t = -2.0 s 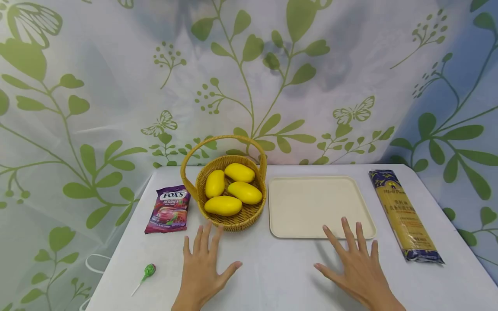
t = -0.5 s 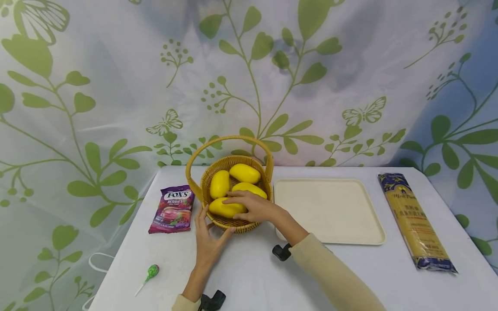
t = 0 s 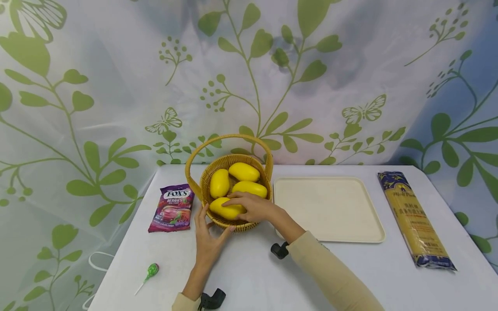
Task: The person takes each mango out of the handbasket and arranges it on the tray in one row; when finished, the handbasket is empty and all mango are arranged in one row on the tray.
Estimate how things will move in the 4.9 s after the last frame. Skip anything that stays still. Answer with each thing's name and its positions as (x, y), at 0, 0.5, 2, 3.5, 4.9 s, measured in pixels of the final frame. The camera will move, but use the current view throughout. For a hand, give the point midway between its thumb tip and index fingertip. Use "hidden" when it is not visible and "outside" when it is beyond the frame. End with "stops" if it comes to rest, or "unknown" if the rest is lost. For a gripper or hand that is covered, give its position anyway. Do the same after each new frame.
yellow mango: (227, 208) (228, 209) (257, 189) (292, 198) (286, 197)
right hand: (232, 213) (232, 214) (262, 198) (294, 202) (271, 196)

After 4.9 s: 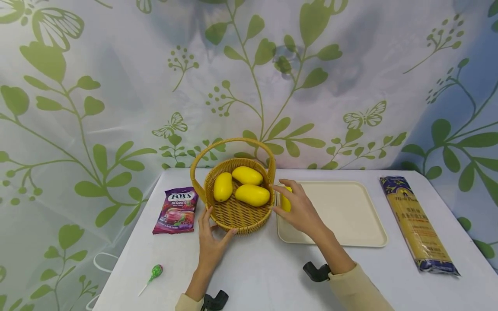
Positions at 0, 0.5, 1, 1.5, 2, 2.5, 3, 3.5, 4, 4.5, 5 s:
yellow mango: (252, 195) (251, 195) (249, 194) (246, 197) (246, 197) (246, 197) (246, 197) (252, 191) (288, 187) (312, 194) (312, 201)
right hand: (274, 198) (255, 201) (247, 202) stops

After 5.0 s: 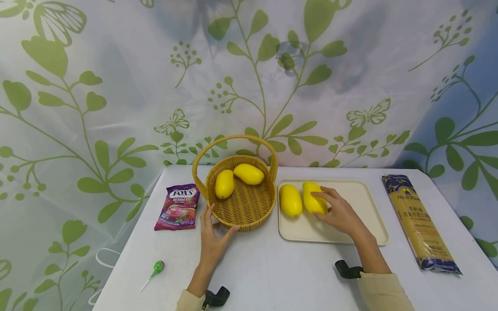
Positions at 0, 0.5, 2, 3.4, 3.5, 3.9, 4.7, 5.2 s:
yellow mango: (249, 174) (249, 174) (249, 174) (245, 171) (244, 173) (242, 181) stops
right hand: (318, 205) (316, 207) (289, 198) (243, 186) (245, 185) (242, 189) stops

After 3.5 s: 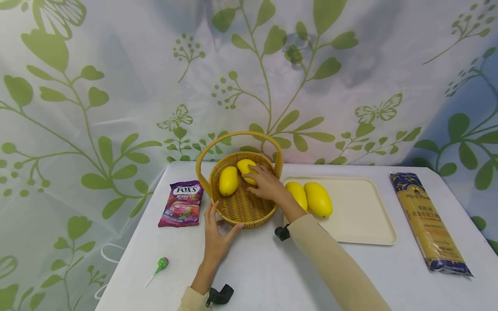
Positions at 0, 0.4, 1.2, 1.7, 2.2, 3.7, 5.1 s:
yellow mango: (248, 170) (247, 179) (247, 182) (248, 180) (262, 178) (344, 193) (341, 202)
right hand: (249, 183) (246, 186) (247, 190) (248, 188) (262, 187) (345, 201) (341, 204)

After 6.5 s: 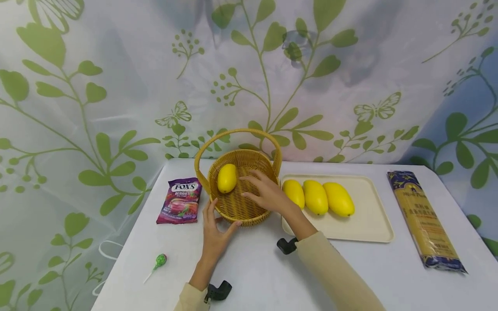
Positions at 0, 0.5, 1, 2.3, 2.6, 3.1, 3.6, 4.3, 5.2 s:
yellow mango: (227, 178) (226, 178) (226, 181) (248, 189) (250, 190) (268, 186) (311, 178) (361, 187) (362, 198)
right hand: (244, 187) (224, 181) (225, 191) (248, 200) (250, 201) (269, 199) (314, 192) (362, 196) (364, 207)

